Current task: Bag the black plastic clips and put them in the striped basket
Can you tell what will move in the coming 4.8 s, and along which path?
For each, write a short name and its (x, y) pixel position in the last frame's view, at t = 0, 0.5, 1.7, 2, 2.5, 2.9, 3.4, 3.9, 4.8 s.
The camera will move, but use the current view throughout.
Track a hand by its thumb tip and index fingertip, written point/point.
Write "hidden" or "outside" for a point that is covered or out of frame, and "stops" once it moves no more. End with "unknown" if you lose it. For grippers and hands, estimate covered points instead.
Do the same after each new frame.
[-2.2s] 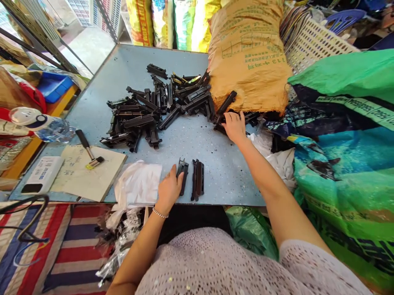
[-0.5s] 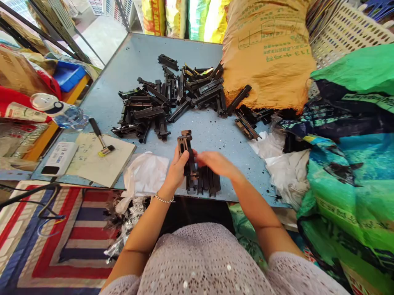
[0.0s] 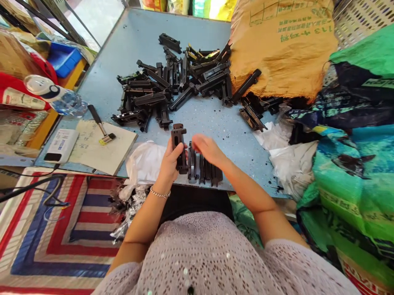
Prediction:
black plastic clip: (179, 147) (186, 162) (195, 157) (195, 157) (195, 157) (195, 157) (195, 157) (195, 157) (178, 146)
black plastic clip: (251, 119) (251, 110) (174, 165) (178, 170) (175, 170) (150, 152) (151, 158) (154, 173) hidden
small clear plastic bag: hidden hidden hidden hidden (150, 160) (146, 159) (147, 160) (154, 164) (124, 223)
left hand: (184, 143)/(182, 137) (185, 168)/(179, 151) (180, 162)/(173, 149) (184, 161)/(189, 155) (160, 167)/(162, 169) (152, 167)/(153, 166) (146, 168)/(154, 161) (165, 185)/(175, 169) (149, 204)/(149, 207)
right hand: (188, 141)/(189, 153) (258, 115)/(257, 113) (208, 164)/(207, 154) (219, 158)/(214, 147) (196, 172)/(191, 164) (166, 158)/(166, 159) (168, 164)/(169, 164) (174, 174)/(177, 181) (181, 157)/(184, 148)

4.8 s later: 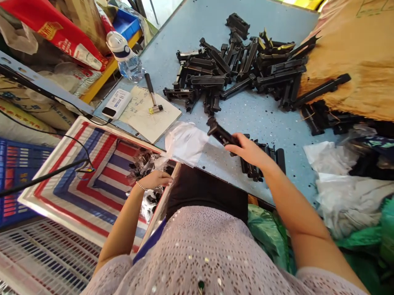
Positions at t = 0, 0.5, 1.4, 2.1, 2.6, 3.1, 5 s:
black plastic clip: (269, 160) (269, 160) (269, 160) (269, 160) (269, 160) (269, 160) (247, 155)
black plastic clip: (249, 155) (249, 155) (249, 155) (239, 151) (225, 142) (213, 142) hidden
black plastic clip: (221, 134) (215, 137) (201, 148) hidden hidden hidden hidden
small clear plastic bag: (188, 143) (188, 139) (196, 144) hidden hidden hidden hidden
small clear plastic bag: hidden hidden hidden (187, 142) (188, 140) (188, 140) (157, 179)
left hand: (174, 181)/(172, 183) (195, 146)/(192, 146) (202, 174)/(218, 162) unknown
right hand: (224, 146)/(225, 139) (215, 150)/(212, 145) (207, 161)/(206, 150) (245, 162)/(244, 164) (226, 151)/(221, 150) (215, 151)/(213, 151) (252, 163)/(251, 161)

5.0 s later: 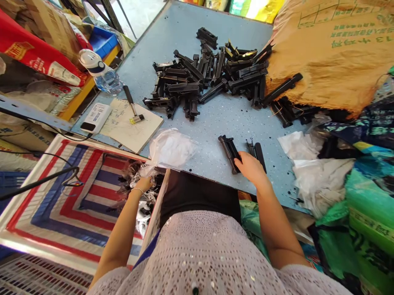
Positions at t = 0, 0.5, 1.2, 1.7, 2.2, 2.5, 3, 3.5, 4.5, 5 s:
black plastic clip: (259, 155) (259, 155) (259, 155) (259, 155) (249, 165) (212, 146) (195, 140) (192, 142) (194, 143) (197, 162)
black plastic clip: (230, 153) (208, 147) (204, 159) (183, 188) hidden hidden hidden hidden hidden hidden
small clear plastic bag: (174, 147) (176, 146) (190, 152) (178, 181) hidden hidden hidden hidden hidden hidden
left hand: (158, 185)/(158, 185) (188, 149)/(189, 153) (189, 171)/(201, 159) (170, 201)/(185, 192) unknown
right hand: (235, 160)/(234, 158) (206, 156)/(203, 155) (204, 165)/(199, 165) (220, 175)/(211, 169) (254, 164)/(254, 158) (219, 155)/(218, 155) (201, 151)/(199, 150) (195, 152)/(197, 151) (198, 155)/(199, 152) (208, 174)/(203, 168)

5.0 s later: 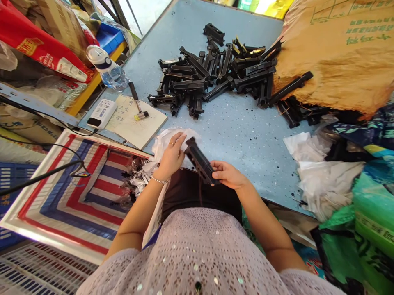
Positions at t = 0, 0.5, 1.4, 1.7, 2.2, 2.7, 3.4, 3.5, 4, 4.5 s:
black plastic clip: (200, 161) (186, 152) hidden hidden hidden hidden hidden hidden hidden hidden
black plastic clip: hidden hidden hidden hidden hidden (229, 155) (210, 155) (212, 154) (213, 155) (215, 157)
black plastic clip: hidden hidden hidden hidden hidden (265, 131) (255, 128) (255, 128) (216, 151) (202, 151)
left hand: (179, 152)/(186, 135) (193, 180)/(201, 169) (167, 165)/(168, 159) (183, 102)/(171, 86) (228, 115)/(223, 101) unknown
right hand: (211, 172)/(206, 166) (196, 174)/(196, 159) (204, 126)/(201, 120) (194, 98)/(191, 81) unknown

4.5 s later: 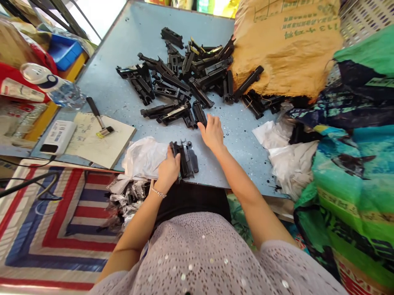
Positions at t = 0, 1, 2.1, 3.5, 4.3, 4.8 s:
black plastic clip: (177, 157) hidden hidden hidden hidden (223, 162)
black plastic clip: (199, 114) (175, 152) hidden hidden (203, 152) (203, 152)
black plastic clip: (174, 114) (174, 114) (177, 146) hidden (187, 156) (187, 156)
black plastic clip: hidden (186, 116) (186, 116) (193, 151) (176, 174) (181, 151)
left hand: (177, 155)/(167, 148) (176, 146)/(171, 136) (179, 145)/(177, 133) (194, 150)/(195, 147) (181, 161)/(189, 169) (155, 161)/(153, 163)
right hand: (200, 123)/(205, 120) (181, 159)/(187, 163) (183, 138)/(189, 144) (201, 137)/(200, 150) (218, 166)/(210, 156) (186, 160)/(183, 159)

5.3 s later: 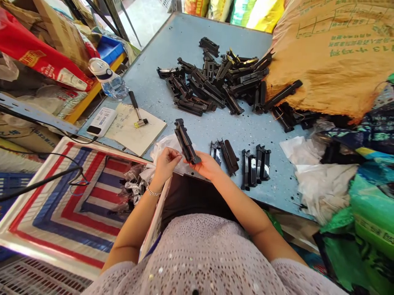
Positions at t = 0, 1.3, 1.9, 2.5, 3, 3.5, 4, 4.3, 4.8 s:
black plastic clip: (216, 153) (212, 160) (208, 154) (201, 149) (212, 151) (204, 148) (204, 156) (198, 167) (183, 159)
right hand: (192, 150)/(191, 153) (217, 168)/(222, 167) (207, 166)/(204, 165) (204, 161)/(202, 160) (210, 161)/(205, 159) (205, 158)/(203, 155) (207, 168)/(202, 168) (204, 174)/(197, 177) (197, 171)/(192, 170)

